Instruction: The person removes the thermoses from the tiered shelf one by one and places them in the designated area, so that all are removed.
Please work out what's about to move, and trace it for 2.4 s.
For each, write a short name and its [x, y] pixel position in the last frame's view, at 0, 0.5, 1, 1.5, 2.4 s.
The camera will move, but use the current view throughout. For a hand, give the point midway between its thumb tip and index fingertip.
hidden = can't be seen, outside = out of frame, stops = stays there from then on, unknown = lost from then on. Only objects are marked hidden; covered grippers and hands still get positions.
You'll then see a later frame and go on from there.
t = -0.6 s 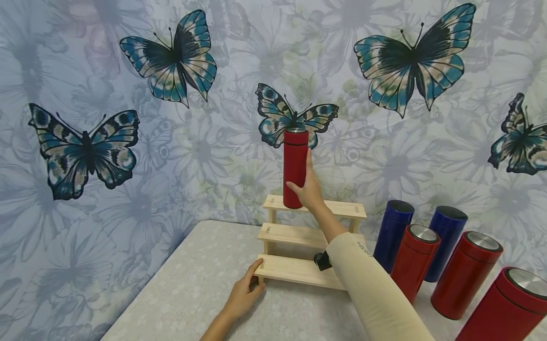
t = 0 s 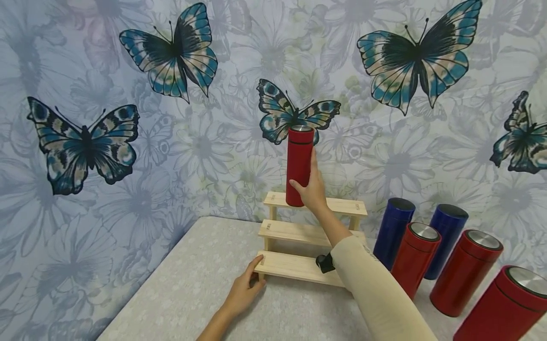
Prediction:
red thermos with silver lid: [299, 166] [303, 175] [348, 203] [415, 250] [444, 303]
right hand: [295, 165] [301, 176] [346, 211] [407, 262] [443, 301]

